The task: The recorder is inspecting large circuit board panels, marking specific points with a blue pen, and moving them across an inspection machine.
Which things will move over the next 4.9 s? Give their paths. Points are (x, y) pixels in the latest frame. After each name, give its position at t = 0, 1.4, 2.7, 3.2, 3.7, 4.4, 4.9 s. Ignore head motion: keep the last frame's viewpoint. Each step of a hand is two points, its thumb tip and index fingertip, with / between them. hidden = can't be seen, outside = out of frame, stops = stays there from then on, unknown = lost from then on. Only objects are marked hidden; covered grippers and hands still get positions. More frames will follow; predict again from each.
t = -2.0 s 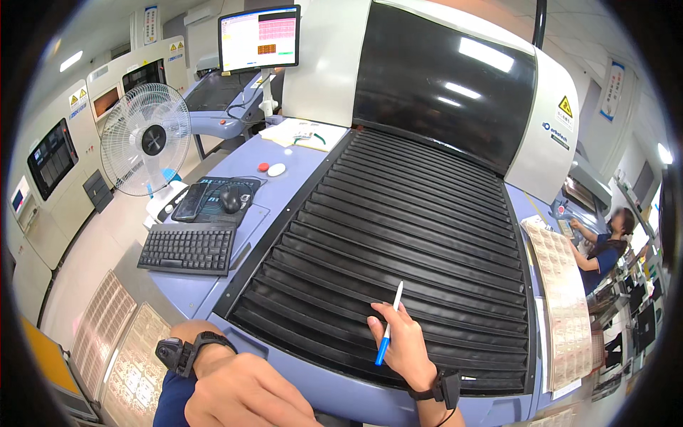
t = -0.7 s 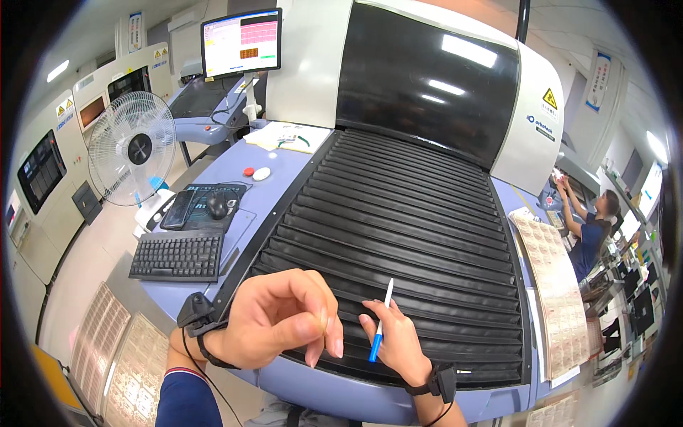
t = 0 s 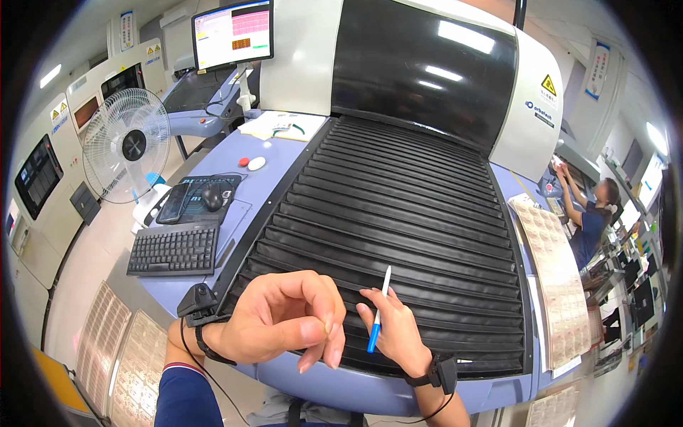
white pen with blue cap: (379, 311) (438, 268) (460, 361) (463, 357) (485, 382) (491, 368) (476, 359)
large beige copper circuit panel: hidden (353, 231) (296, 295) (296, 295) (209, 286) (133, 384) (145, 389)
left hand: (316, 317)/(327, 321) (271, 219)/(259, 200) (158, 311)/(166, 305) (158, 310)/(162, 300) (109, 374)/(110, 343) outside outside
right hand: (360, 307)/(366, 292) (419, 261)/(430, 250) (428, 354)/(430, 354) (431, 353)/(434, 354) (469, 363)/(469, 362) (472, 350)/(469, 351) (471, 350)/(470, 351)

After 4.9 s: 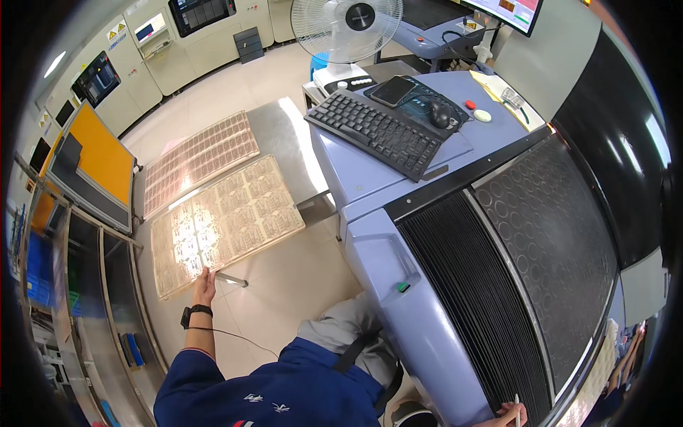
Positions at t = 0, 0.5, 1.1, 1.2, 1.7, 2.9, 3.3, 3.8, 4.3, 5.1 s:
white pen with blue cap: (518, 412) (514, 426) outside outside outside outside (483, 420) (552, 341) (527, 314) (508, 325)
large beige copper circuit panel: (222, 225) (238, 226) stops
large beige copper circuit panel: hidden hidden outside outside outside hidden hidden (590, 309) (574, 277) (587, 287)
left hand: (203, 268)/(204, 266) (241, 257)/(236, 252) (299, 203)/(295, 188) (316, 180)/(309, 168) (377, 150)/(369, 150) (376, 172)/(372, 168) (374, 170)/(369, 166) (379, 179)/(375, 175) (381, 181)/(375, 176) (354, 138)/(351, 124)
right hand: (524, 402)/(518, 403) (520, 411)/(521, 406) outside outside outside (536, 409)/(546, 392) (535, 386)/(534, 362) (539, 322)/(536, 321) (525, 301)/(544, 296) (502, 315)/(527, 300)

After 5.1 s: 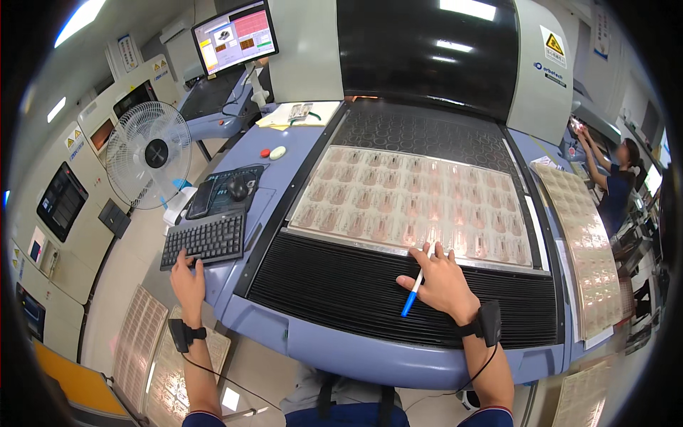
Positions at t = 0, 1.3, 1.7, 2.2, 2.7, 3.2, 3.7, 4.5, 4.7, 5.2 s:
white pen with blue cap: (416, 281) (415, 286) (415, 287) (414, 294) stops
large beige copper circuit panel: (412, 202) (405, 84) hidden hidden hidden hidden hidden hidden hidden hidden
left hand: (195, 260)/(186, 252) (287, 394)/(308, 414) (278, 422)/(304, 426) (281, 426)/outside outside outside outside (296, 415)/outside (288, 416)/outside (287, 419)/(299, 419)
right hand: (400, 281)/(415, 248) (400, 276)/(407, 256) (401, 277)/(406, 256) (399, 286)/(403, 265) (402, 285)/(405, 264) (401, 286)/(405, 265) (401, 288)/(405, 267) stops

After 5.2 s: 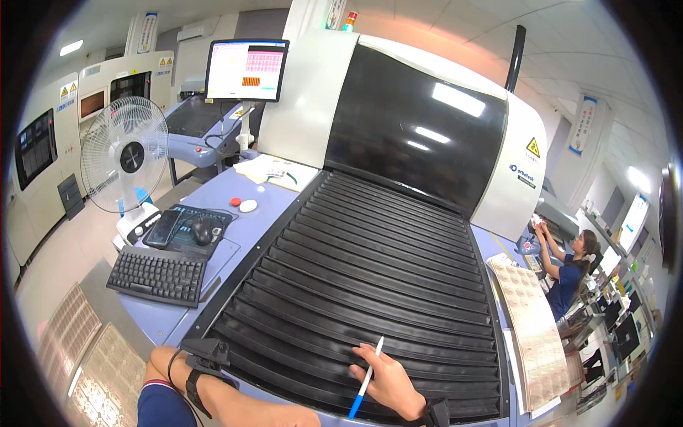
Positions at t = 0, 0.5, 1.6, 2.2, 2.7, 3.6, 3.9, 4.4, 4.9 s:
left hand: outside outside outside outside outside outside outside (347, 389)/(335, 406) (353, 421)/outside
right hand: (353, 369)/(357, 350) (351, 370)/(357, 351) (352, 368)/(358, 350) (351, 369)/(358, 349) (353, 369)/(360, 349) (356, 369)/(361, 350) (356, 369)/(362, 351) (361, 362)/(366, 342) (363, 359)/(369, 341)

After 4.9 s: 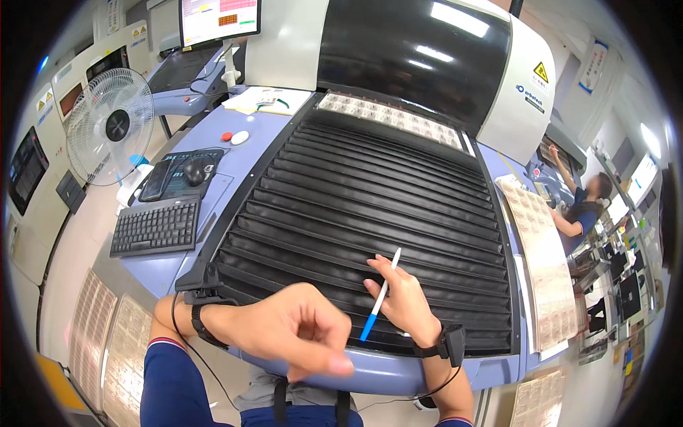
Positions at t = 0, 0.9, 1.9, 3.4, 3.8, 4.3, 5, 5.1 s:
white pen with blue cap: (381, 295) (421, 259) hidden (417, 280) (410, 279) (355, 261) (354, 285) (355, 288)
large beige copper circuit panel: (393, 115) (342, 205) (414, 144) (369, 203) (381, 204) (405, 178) hidden hidden
left hand: (346, 357)/(321, 374) (286, 207)/(269, 195) (258, 182)/(256, 175) (255, 233)/(247, 208) (150, 246)/(144, 237) (302, 400)/outside (320, 376)/outside (310, 367)/outside
right hand: (368, 283)/(373, 263) (400, 257)/(416, 232) (488, 164)/(484, 160) (408, 274)/(420, 261) (403, 271)/(418, 265) (344, 255)/(358, 229) (343, 275)/(352, 254) (342, 278)/(351, 257)

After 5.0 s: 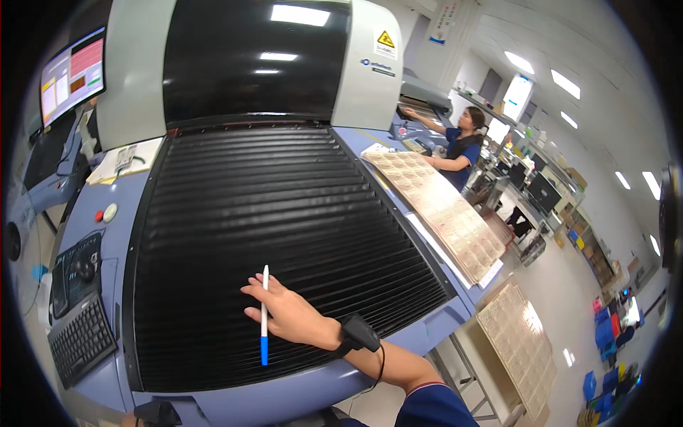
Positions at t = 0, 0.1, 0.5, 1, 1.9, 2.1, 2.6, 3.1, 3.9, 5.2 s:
left hand: (262, 426)/outside (249, 421)/outside (234, 398)/outside unknown

